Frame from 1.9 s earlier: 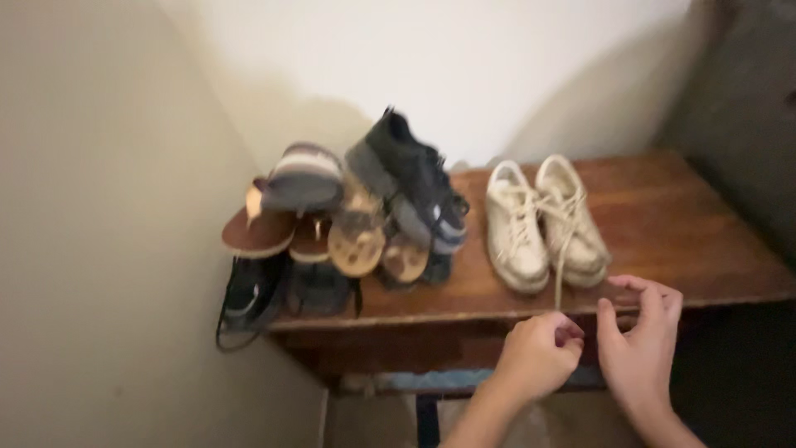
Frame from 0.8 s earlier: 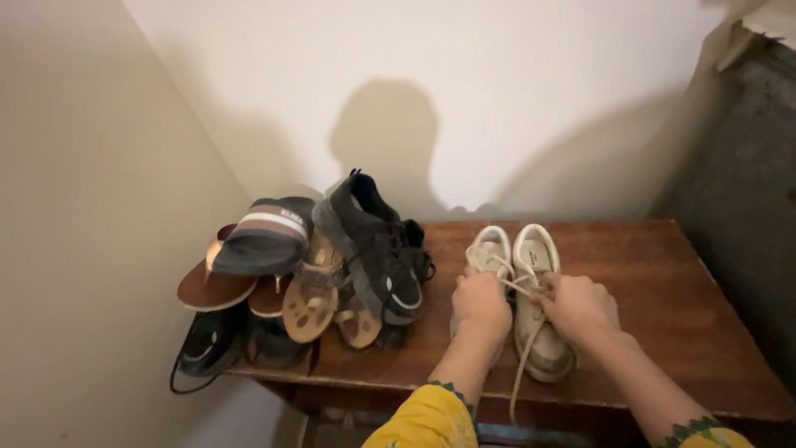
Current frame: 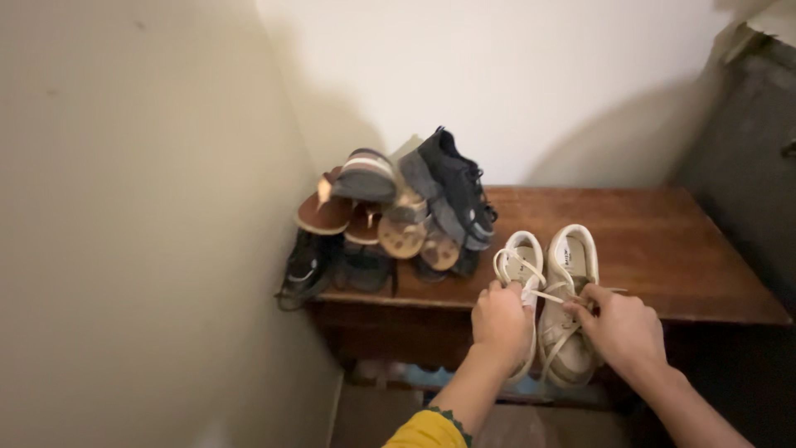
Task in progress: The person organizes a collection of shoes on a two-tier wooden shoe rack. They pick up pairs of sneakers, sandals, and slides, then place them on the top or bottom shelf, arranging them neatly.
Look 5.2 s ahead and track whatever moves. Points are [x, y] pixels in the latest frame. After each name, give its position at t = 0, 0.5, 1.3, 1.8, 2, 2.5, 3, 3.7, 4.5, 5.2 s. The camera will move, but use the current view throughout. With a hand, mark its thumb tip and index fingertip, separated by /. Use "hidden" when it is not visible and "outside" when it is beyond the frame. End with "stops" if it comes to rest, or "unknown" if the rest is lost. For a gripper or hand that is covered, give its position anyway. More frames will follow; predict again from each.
white lace-up sneaker: [516, 299] [393, 420] [336, 361] [348, 320] [340, 325] [349, 309] [354, 301] [354, 301] hidden hidden
white lace-up sneaker: [571, 305] [446, 435] [382, 368] [376, 327] [368, 331] [375, 316] [361, 316] hidden hidden hidden
black sneaker with grey sole: [448, 189] [448, 189] [448, 189] [448, 189] [448, 189] [448, 189] [448, 189] [448, 189] [448, 189] [469, 166]
left hand: [528, 304]/[519, 297] [403, 420]/[397, 416] [338, 361]/[336, 354] [360, 326]/[343, 308] [350, 353]/[340, 334] [353, 334]/[348, 316] [368, 369]/[369, 346] [388, 297]/[390, 275] [428, 182]/[423, 172] [458, 146]/[453, 128]
right hand: [565, 305]/[583, 309] [450, 427]/[470, 424] [378, 360]/[405, 365] [373, 357]/[393, 317] [381, 368]/[385, 346] [384, 335]/[391, 324] [385, 376]/[388, 349] [454, 287]/[452, 259] [498, 175]/[497, 155] [470, 159]/[475, 160]

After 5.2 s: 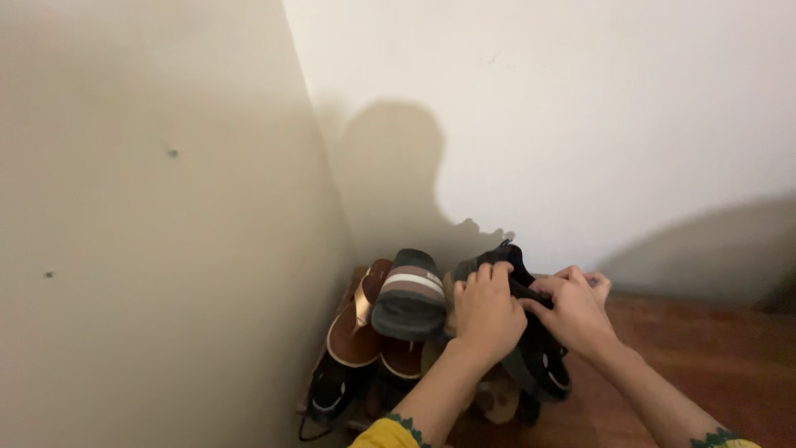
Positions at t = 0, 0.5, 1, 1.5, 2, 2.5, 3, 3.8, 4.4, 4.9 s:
black sneaker with grey sole: [525, 324] [683, 365] outside outside outside stops
black sneaker with grey sole: [332, 386] [332, 386] [332, 386] [332, 386] [332, 386] [332, 386] [332, 386] [332, 386] [316, 390] [304, 375]
black lace-up shoe with side stripes: hidden [524, 355] [524, 355] [524, 355] [524, 355] [524, 355] [502, 359] [500, 331] stops
black slide with striped strap: [409, 296] [409, 296] [409, 296] [409, 296] [409, 296] [409, 296] [409, 296] [384, 315] [401, 299] [391, 278]
brown flip-flop with gold straps: [358, 317] [358, 317] [358, 317] [358, 317] [358, 317] [358, 317] [358, 317] [341, 335] [331, 336] [323, 329]
left hand: [514, 300]/[509, 271] [661, 312]/[658, 289] outside [749, 417]/[745, 396] [576, 372]/[575, 356] [448, 325]/[448, 304] [437, 331]/[440, 309] [350, 321]/[337, 308] [329, 340]/[337, 323] [315, 356]/[322, 336]
right hand: [526, 306]/[532, 305] [679, 337]/[698, 339] outside [779, 406]/outside [580, 338]/[587, 313] [504, 293]/[496, 282] [495, 318]/[498, 312] [385, 328]/[379, 289] [357, 330]/[344, 307] [321, 352]/[315, 326]

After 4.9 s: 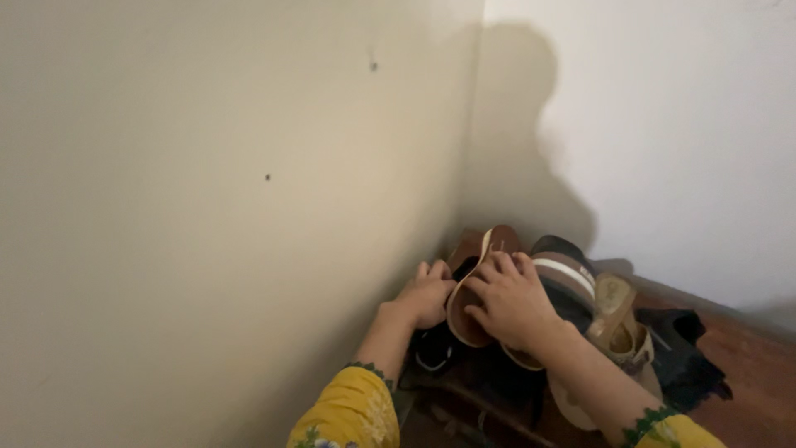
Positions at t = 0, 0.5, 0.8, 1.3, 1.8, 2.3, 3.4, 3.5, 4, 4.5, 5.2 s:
black sneaker with grey sole: [442, 326] [428, 315] [411, 299] [448, 255] [559, 262] outside outside outside outside outside outside
brown flip-flop with gold straps: [480, 286] [476, 276] [474, 276] [481, 297] [514, 284] stops
left hand: [451, 309]/[461, 291] [425, 289]/[427, 285] [399, 273]/[408, 269] [424, 245]/[437, 236] [527, 225]/[540, 216] outside outside outside outside outside [673, 305]/[662, 292]
right hand: [472, 310]/[468, 280] [472, 297]/[465, 267] [473, 294]/[466, 263] [495, 309]/[497, 297] [601, 289]/[580, 277] outside outside outside outside outside [699, 348]/[687, 323]

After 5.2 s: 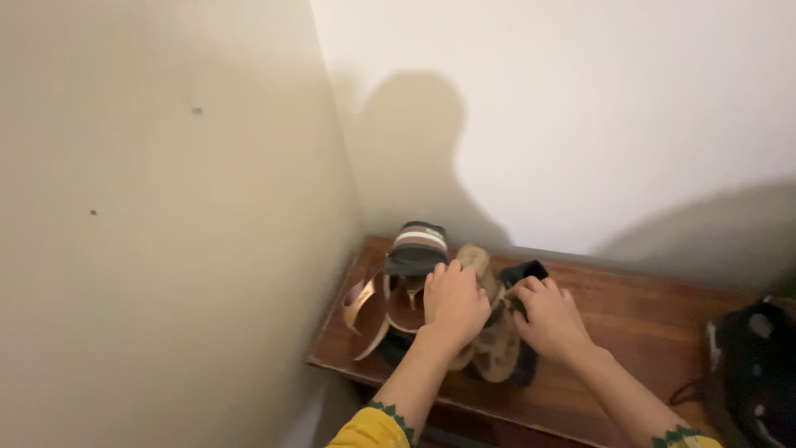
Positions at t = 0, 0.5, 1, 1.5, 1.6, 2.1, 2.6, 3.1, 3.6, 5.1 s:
tan toe-loop sandal: [470, 299] [468, 304] [474, 297] [568, 270] [592, 283] [620, 367] [620, 370] [626, 359] [618, 352] [618, 352]
tan toe-loop sandal: [498, 336] [504, 337] [530, 302] [656, 388] [661, 390] [666, 387] [682, 382] [681, 377] [677, 361] [677, 361]
left hand: [481, 290]/[475, 280] [471, 316]/[466, 290] [470, 294]/[471, 284] [573, 284]/[573, 269] [594, 298]/[597, 282] [623, 369]/[630, 357] [633, 382]/[634, 365] [631, 372]/[632, 343] [588, 357]/[594, 320] [482, 317]/[471, 302]
right hand: [520, 315]/[511, 296] [502, 323]/[499, 304] [543, 304]/[545, 294] [674, 379]/[670, 363] [688, 392]/[678, 378] [701, 390]/[688, 378] [715, 383]/[709, 373] [717, 390]/[697, 368] [612, 340]/[604, 316] [537, 300]/[542, 291]

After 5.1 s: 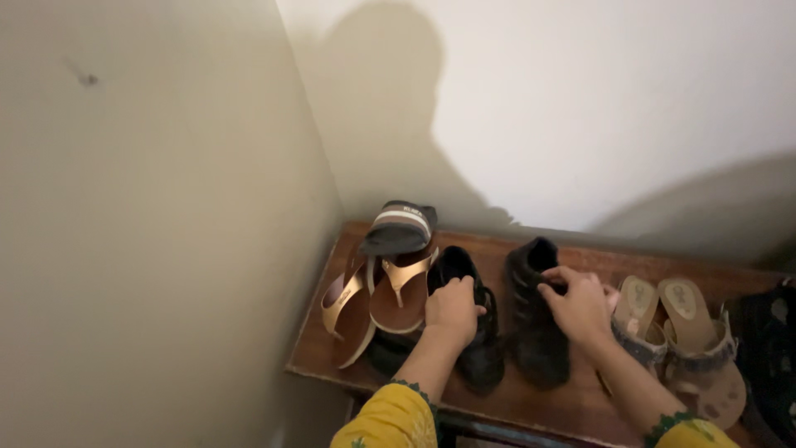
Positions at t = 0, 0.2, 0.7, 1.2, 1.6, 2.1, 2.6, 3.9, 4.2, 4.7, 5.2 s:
tan toe-loop sandal: [632, 339] [632, 339] [632, 339] [632, 339] [631, 359] [627, 363] [613, 342] stops
black lace-up shoe with side stripes: [537, 311] [538, 300] [504, 358] [502, 315] [502, 315] [502, 315] [492, 321] [528, 311] [509, 311] stops
black lace-up shoe with side stripes: [470, 319] [463, 315] [485, 260] [617, 317] [579, 337] [581, 333] [573, 331] [574, 335] [549, 319] stops
brown flip-flop with gold straps: [402, 289] [402, 289] [402, 289] [402, 289] [402, 289] [402, 289] [402, 289] [402, 289] [402, 289] [383, 284] [429, 282]
left hand: [481, 310]/[467, 293] [472, 298]/[468, 285] [495, 242]/[488, 222] [633, 301]/[628, 280] [592, 325]/[593, 310] [590, 328]/[595, 307] [522, 324]/[501, 283] [520, 310]/[528, 282] [458, 264]/[457, 255] [354, 279]/[352, 266] [385, 274]/[384, 260]
right hand: [542, 287]/[548, 276] [544, 279]/[551, 267] [517, 294]/[510, 274] [640, 326]/[645, 315] [643, 390]/[644, 348] [665, 373]/[642, 343] [600, 325]/[600, 305] [592, 314]/[579, 296] [494, 275]/[482, 259] [395, 290]/[397, 254] [432, 282]/[444, 259]

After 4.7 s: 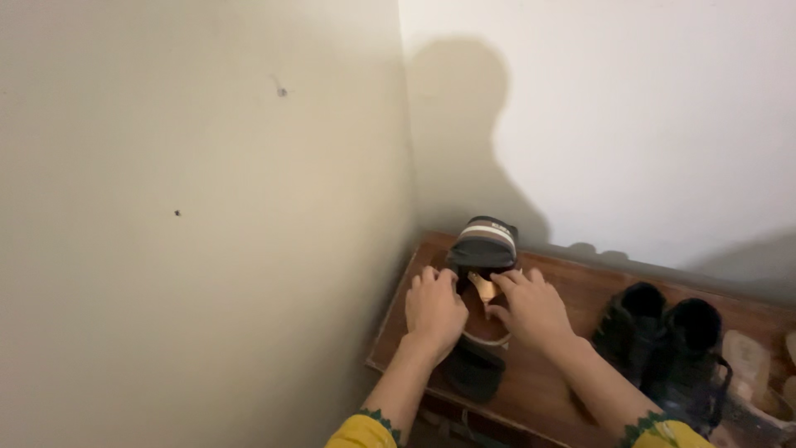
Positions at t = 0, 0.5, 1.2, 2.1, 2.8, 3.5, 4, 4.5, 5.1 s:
black slide with striped strap: [474, 363] [474, 363] [486, 327] [491, 271] [391, 293] [428, 301] stops
brown flip-flop with gold straps: [432, 309] [432, 309] [432, 309] [432, 309] [436, 322] [532, 276] [556, 316] [528, 326] [546, 318]
brown flip-flop with gold straps: [485, 305] [541, 313] [535, 340] [502, 368] [491, 320] [491, 320] [482, 319] [480, 313] [499, 307]
left hand: [454, 296]/[451, 281] [484, 295]/[483, 280] [483, 342]/[486, 322] [486, 307]/[470, 284] [402, 317]/[396, 295] [472, 314]/[471, 291] [484, 336]/[482, 323] [488, 336]/[483, 319] [519, 339]/[513, 304]
right hand: [493, 312]/[497, 276] [536, 310]/[550, 288] [527, 356]/[538, 320] [530, 358]/[524, 332] [434, 338]/[441, 318] [537, 307]/[543, 283] [554, 339]/[558, 325] [521, 354]/[525, 333] [546, 353]/[555, 319]

